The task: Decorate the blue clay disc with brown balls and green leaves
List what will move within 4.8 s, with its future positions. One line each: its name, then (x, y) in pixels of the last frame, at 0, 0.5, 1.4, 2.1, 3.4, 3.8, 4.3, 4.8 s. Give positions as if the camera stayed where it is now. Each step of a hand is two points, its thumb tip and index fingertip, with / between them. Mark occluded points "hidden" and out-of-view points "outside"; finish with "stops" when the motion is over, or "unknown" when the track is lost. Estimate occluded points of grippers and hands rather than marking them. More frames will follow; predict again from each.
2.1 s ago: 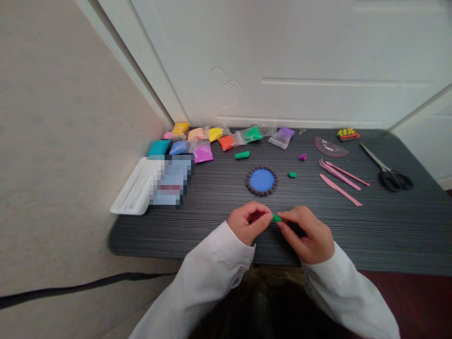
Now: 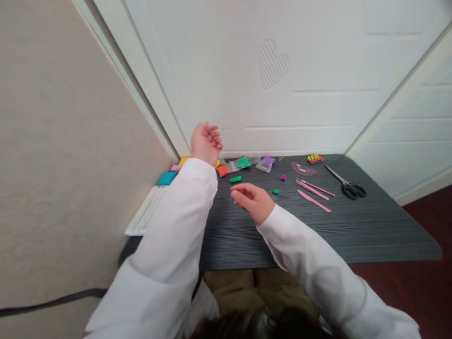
left hand: (210, 126)/(217, 131) (220, 142)/(222, 146) (213, 151)/(212, 151) (238, 151)/(238, 151) (178, 133)/(208, 151) (190, 139)/(229, 166) (186, 143)/(217, 160) (187, 149)/(213, 160)
right hand: (233, 193)/(232, 191) (229, 179)/(225, 188) (210, 220)/(194, 219) (245, 180)/(247, 182) (221, 196)/(219, 198) (223, 196)/(223, 203) (220, 205)/(218, 201) (211, 215)/(209, 200)

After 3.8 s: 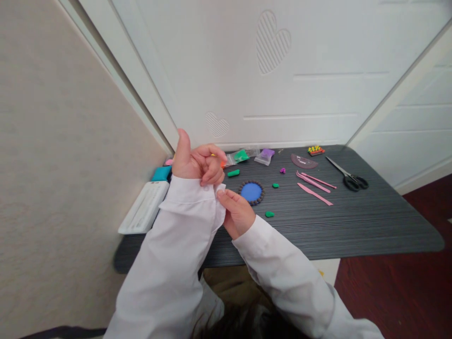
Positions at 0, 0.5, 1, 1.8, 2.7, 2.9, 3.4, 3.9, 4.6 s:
left hand: (178, 128)/(224, 158) (175, 134)/(211, 152) (177, 140)/(207, 153) (201, 147)/(220, 165) (195, 149)/(228, 169) (208, 152)/(235, 172) (220, 162)/(234, 175) (210, 162)/(227, 174) (190, 159)/(210, 169)
right hand: (218, 192)/(219, 199) (216, 201)/(213, 197) (206, 213)/(204, 196) (220, 200)/(216, 198) (208, 205)/(208, 202) (208, 210)/(212, 207) (212, 215)/(216, 206) (213, 215)/(208, 209) (225, 202)/(213, 195)

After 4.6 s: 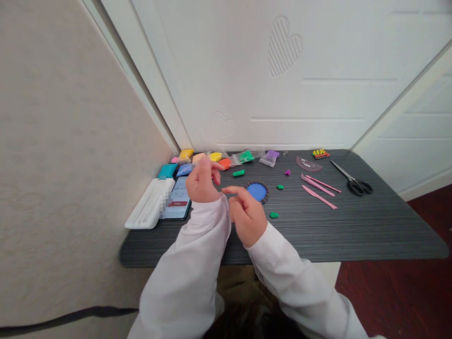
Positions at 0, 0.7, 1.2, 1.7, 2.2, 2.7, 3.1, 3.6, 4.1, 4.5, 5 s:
green clay leaf: (274, 216) (274, 216) (274, 214) (264, 183) (259, 186) stops
left hand: (202, 157)/(220, 167) (242, 159)/(242, 131) (249, 202)/(252, 193) (251, 177)/(252, 177) (257, 189)/(260, 188) (257, 190)/(258, 192) stops
right hand: (234, 200)/(222, 193) (295, 170)/(289, 160) (279, 219)/(275, 212) (269, 189)/(266, 184) (264, 193)/(260, 186) stops

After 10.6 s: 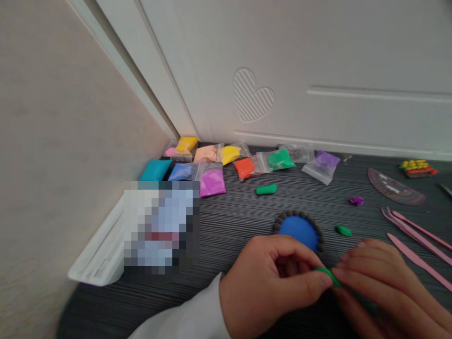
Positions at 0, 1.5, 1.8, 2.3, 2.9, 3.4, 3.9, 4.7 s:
left hand: (336, 283)/(329, 279) (337, 286)/(325, 278) (338, 290)/(327, 279) (339, 291)/(328, 282) (338, 290)/(327, 281) (335, 282)/(327, 280) (334, 285)/(329, 285) (324, 267)/(318, 271)
right hand: (345, 289)/(338, 284) (344, 289)/(340, 279) (347, 288)/(343, 282) (346, 287)/(346, 282) (349, 288)/(348, 279) (344, 290)/(340, 278) (344, 291)/(340, 283) (349, 287)/(343, 273)

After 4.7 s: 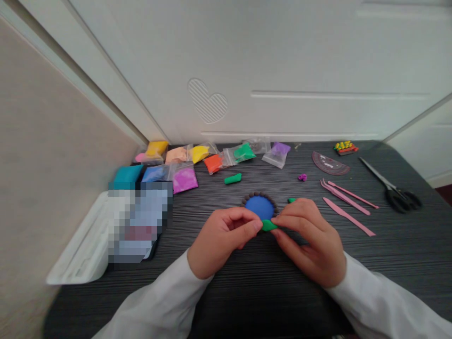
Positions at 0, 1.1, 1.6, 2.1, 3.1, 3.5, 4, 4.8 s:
left hand: (261, 223)/(262, 228) (265, 229)/(267, 235) (264, 228)/(265, 228) (261, 235)/(264, 222) (267, 233)/(264, 207) (269, 235)/(264, 206) (265, 231)/(260, 204) (253, 215)/(252, 200)

